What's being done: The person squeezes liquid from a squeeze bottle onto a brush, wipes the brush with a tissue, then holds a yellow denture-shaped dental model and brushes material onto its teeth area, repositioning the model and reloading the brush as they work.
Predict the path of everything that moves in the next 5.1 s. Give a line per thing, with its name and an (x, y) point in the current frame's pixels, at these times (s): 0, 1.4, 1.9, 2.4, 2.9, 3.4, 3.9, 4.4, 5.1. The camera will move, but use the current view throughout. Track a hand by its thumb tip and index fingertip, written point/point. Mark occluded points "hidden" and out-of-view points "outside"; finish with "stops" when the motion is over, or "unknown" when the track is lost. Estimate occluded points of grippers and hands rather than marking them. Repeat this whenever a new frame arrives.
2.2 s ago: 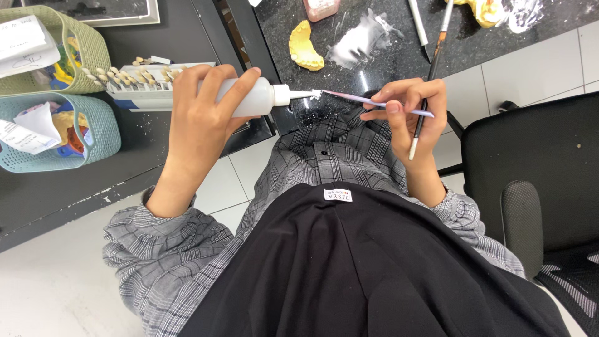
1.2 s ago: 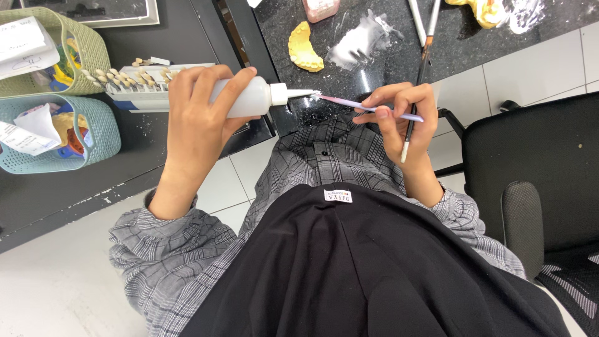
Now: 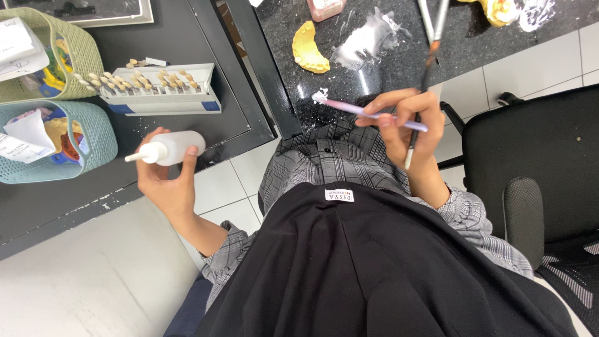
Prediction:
translucent white squeeze bottle: (170, 149) (213, 130) (117, 25) (215, 58) (247, 99) (249, 92) (198, 55) (147, 12) (141, 17)
left hand: (194, 147)/(160, 132) (245, 136)/(202, 117) (147, 37)/(58, 13) (233, 82)/(200, 35) (255, 108)/(259, 80) (249, 100)/(263, 74) (235, 77)/(185, 34) (167, 29)/outside (155, 36)/(61, 1)
right hand: (383, 111)/(399, 112) (396, 109)/(410, 111) (387, 106)/(401, 109) (391, 112)/(406, 115) (391, 113)/(405, 116) (379, 115)/(392, 119) (380, 111)/(395, 114) (384, 108)/(400, 110) (392, 113)/(407, 116)

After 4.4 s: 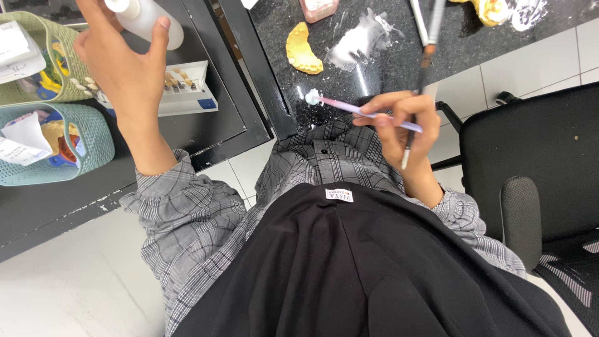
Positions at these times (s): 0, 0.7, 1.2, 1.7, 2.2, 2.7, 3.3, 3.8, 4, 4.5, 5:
purple mixing spatula: (372, 114) (373, 122) (369, 123) (370, 130) (370, 134) (351, 144) (354, 144) (350, 150) (351, 149) (358, 142) (359, 141)
black-handled paintbrush: (421, 81) (431, 89) (422, 91) (423, 99) (434, 113) (406, 139) (415, 139) (406, 141) (407, 139) (417, 131) (417, 126)
yellow crescent-shaped dental model: (299, 51) (299, 51) (299, 51) (299, 51) (299, 51) (299, 51) (300, 49) (267, 78) (262, 85) stops
left hand: (165, 36)/outside (153, 43)/(60, 8) (291, 80)/(253, 44) (299, 85)/(269, 47) (325, 82)/(281, 28) (332, 84)/(285, 24) (330, 75)/(290, 25) (300, 102)/(255, 55) (295, 111)/(251, 62) stops
right hand: (381, 112)/(398, 113) (389, 117)/(404, 120) (379, 120)/(393, 125) (379, 127)/(393, 130) (379, 144)/(392, 146) (357, 152)/(367, 160) (362, 156)/(375, 163) (357, 161)/(369, 168) (359, 159)/(371, 165) (368, 154)/(377, 156) (369, 151)/(379, 156)

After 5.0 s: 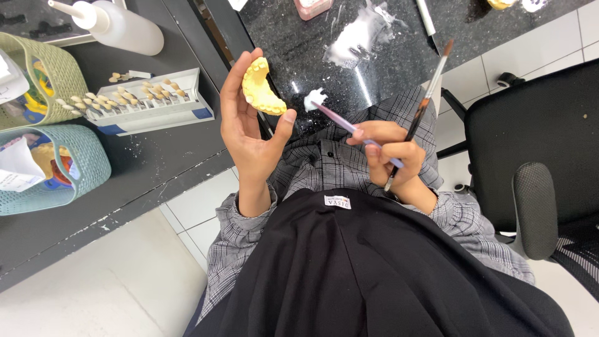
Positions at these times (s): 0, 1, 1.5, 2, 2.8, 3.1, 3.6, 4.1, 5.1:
purple mixing spatula: (359, 134) (362, 127) (362, 129) (385, 106) (372, 94) (372, 92) (374, 96) (372, 101) (372, 103)
black-handled paintbrush: (418, 114) (423, 115) (421, 115) (457, 88) (448, 72) (448, 64) (451, 77) (449, 80) (448, 81)
yellow crescent-shaped dental model: (258, 90) (264, 95) (265, 93) (274, 89) (285, 36) stops
white tissue: (238, 4) (238, 4) (238, 4) (238, 4) (238, 4) (240, 2) (242, 93) (267, 105) (267, 105)
left hand: (293, 110)/(245, 64) (299, 115)/(251, 69) (300, 112)/(251, 67) (309, 109)/(267, 65) (319, 70)/(267, 15) outside (239, 114)/(219, 90) (267, 128)/(263, 108) (268, 130)/(265, 110)
right hand: (370, 143)/(381, 147) (373, 138)/(382, 143) (377, 142)/(385, 145) (394, 112)/(414, 113) (375, 99)/(394, 102) (374, 95)/(393, 99) (378, 99)/(398, 101) (375, 105)/(395, 105) (374, 109)/(394, 108)

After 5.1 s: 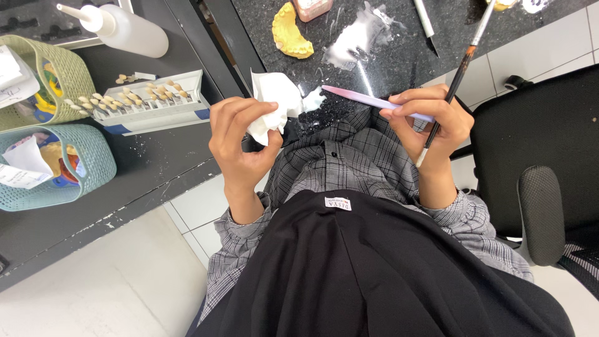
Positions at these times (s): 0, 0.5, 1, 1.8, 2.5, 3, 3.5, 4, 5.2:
black-handled paintbrush: (457, 81) (465, 77) (442, 76) (470, 83) (463, 83) (460, 84) stops
white tissue: (272, 104) (247, 88) (239, 80) (227, 65) (283, 108) (281, 108) (280, 108) (280, 108) (279, 114)
left hand: (273, 128)/(270, 109) (247, 117)/(228, 96) unknown
right hand: (380, 108)/(400, 107) (385, 102)/(407, 102) (379, 103)/(385, 105) (407, 100)/(411, 99) (399, 102)/(406, 100) (396, 104)/(402, 103) (393, 105)/(402, 103) stops

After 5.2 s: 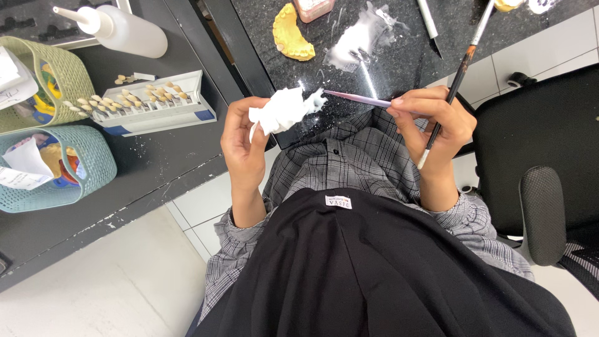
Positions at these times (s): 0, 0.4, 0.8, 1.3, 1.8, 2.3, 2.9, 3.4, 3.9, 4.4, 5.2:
purple mixing spatula: (379, 102) (379, 102) (372, 111) (365, 116) (361, 122) (357, 121) (372, 105) (376, 108) (423, 75) (430, 10) outside
black-handled paintbrush: (458, 81) (458, 82) (444, 87) (433, 87) (422, 95) (420, 92) (446, 80) (447, 86) (508, 66) (477, 18) (537, 39)
yellow crescent-shaped dental model: (288, 36) (288, 36) (288, 36) (288, 36) (288, 36) (288, 36) (288, 36) (288, 36) (288, 36) (287, 43) (284, 74)
white tissue: (280, 110) (281, 110) (283, 109) (283, 110) (271, 111) (241, 21) outside stops
left hand: (263, 123)/(262, 105) (266, 123)/(263, 105) (268, 125)/(264, 106) (267, 125)/(265, 106) (257, 129)/(249, 107) (244, 48)/(215, 32) (272, 29)/(237, 4) (330, 56)/(269, 6) (330, 56)/(278, 3) (319, 61)/(278, 20) (325, 104)/(274, 55)
right hand: (391, 102)/(402, 102) (391, 104)/(402, 102) (380, 113)/(392, 110) (371, 118)/(381, 114) (366, 125)/(373, 123) (366, 119)/(373, 119) (381, 108)/(387, 110) (380, 113)/(387, 113) (427, 74)/(436, 76) (429, 13)/(433, 13) (585, 34)/(525, 26)

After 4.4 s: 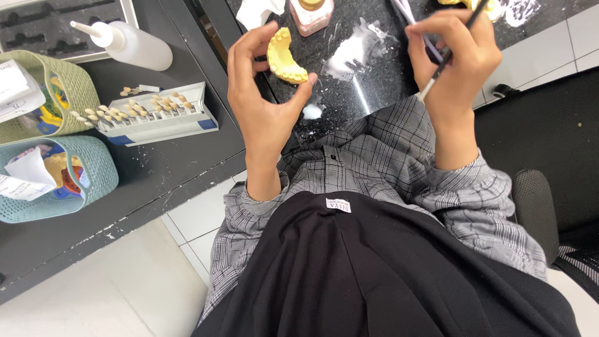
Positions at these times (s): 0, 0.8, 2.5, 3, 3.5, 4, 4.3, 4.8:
black-handled paintbrush: (461, 36) (517, 54) hidden hidden hidden (435, 99) (430, 105) (428, 117)
yellow crescent-shaped dental model: (282, 59) (280, 89) (283, 96) (287, 95) (273, 92) (276, 67) (284, 65) (289, 67)
left hand: (313, 77)/(273, 38) (320, 117)/(269, 72) (315, 119)/(279, 62) (313, 120)/(277, 62) (306, 112)/(264, 71) (307, 88)/(266, 40) (312, 88)/(275, 39) (316, 88)/(279, 39)
right hand: (416, 31)/(419, 31) (561, 49)/(506, 43) unknown

